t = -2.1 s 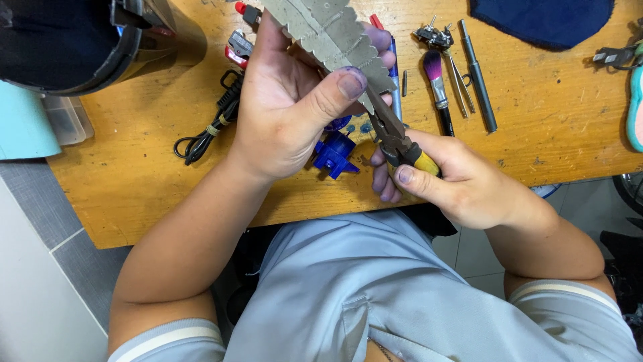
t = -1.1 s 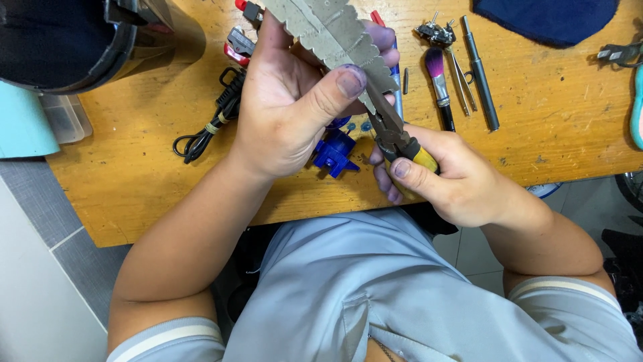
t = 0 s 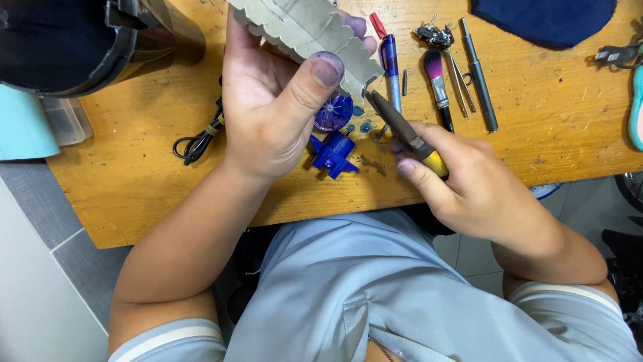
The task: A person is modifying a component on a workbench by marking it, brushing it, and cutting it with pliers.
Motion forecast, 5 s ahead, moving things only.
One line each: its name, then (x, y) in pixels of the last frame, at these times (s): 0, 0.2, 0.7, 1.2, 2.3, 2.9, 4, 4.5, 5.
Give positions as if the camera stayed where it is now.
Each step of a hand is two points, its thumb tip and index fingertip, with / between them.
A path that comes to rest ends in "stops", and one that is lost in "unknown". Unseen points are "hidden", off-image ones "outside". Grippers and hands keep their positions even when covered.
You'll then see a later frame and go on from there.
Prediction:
gray notched mica heater frame: (299, 25) (303, 26) (315, 26) (320, 5) (260, 19) (277, 14) (276, 18) (286, 13) (278, 14)
yellow-handled long-nose pliers: (414, 141) (420, 130) (414, 117) (410, 103) (388, 151) (391, 134) (385, 121) (391, 109) (402, 106)
left hand: (333, 62)/outside (344, 64)/outside (356, 69)/(310, 2) (360, 63)/outside (232, 16)/(299, 11) (281, 30)/outside (295, 47)/(326, 19) (309, 42)/(335, 33) (333, 62)/outside
right hand: (405, 165)/(401, 136) (407, 150)/(414, 105) (412, 130)/(419, 104) (404, 121)/(413, 82) (381, 175)/(366, 145) (380, 157)/(385, 113) (372, 136)/(384, 107) (391, 126)/(386, 97) (404, 122)/(402, 77)

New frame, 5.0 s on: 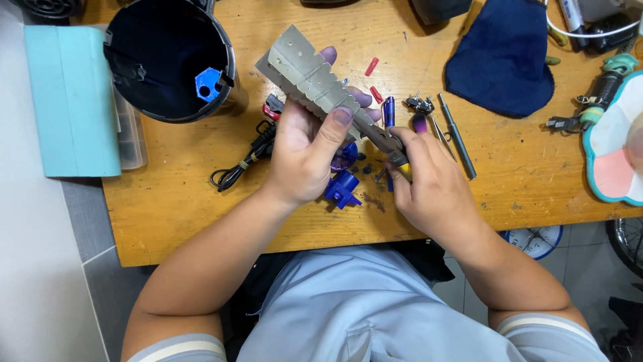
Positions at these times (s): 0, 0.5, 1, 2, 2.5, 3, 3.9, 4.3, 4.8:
gray notched mica heater frame: (311, 84) (313, 95) (311, 89) (306, 92) (305, 86) (297, 72) (326, 86) (318, 85) (314, 83)
yellow-handled long-nose pliers: (395, 152) (401, 153) (400, 158) (402, 161) (405, 159) (409, 163) (401, 164) (397, 157) (400, 157)
left hand: (346, 114)/(332, 58) (346, 122)/(332, 60) (345, 121)/(331, 58) (340, 121)/(327, 59) (340, 115)/(326, 59) (304, 91)/(323, 56) (335, 124)/(347, 69) (350, 116)/(343, 73) (350, 117)/(341, 72)
right hand: (396, 164)/(394, 131) (414, 167)/(406, 133) (412, 168)/(403, 141) (402, 171)/(400, 141) (419, 173)/(411, 144) (400, 182)/(398, 150) (396, 176)/(393, 157) (392, 169)/(395, 138) (397, 169)/(397, 142)

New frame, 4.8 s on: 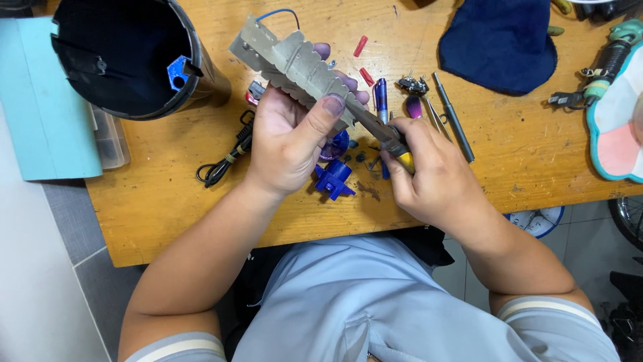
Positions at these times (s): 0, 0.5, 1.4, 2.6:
gray notched mica heater frame: (296, 68) (292, 68) (292, 71) (283, 68)
yellow-handled long-nose pliers: (394, 144) (390, 144) (399, 140) (403, 161)
left hand: (337, 103)/(326, 55) (331, 99)/(325, 56) (331, 100)/(325, 53) (299, 91)/(317, 47)
right hand: (391, 157)/(390, 127) (386, 158)/(386, 124) (406, 154)/(401, 119) (394, 183)/(385, 157)

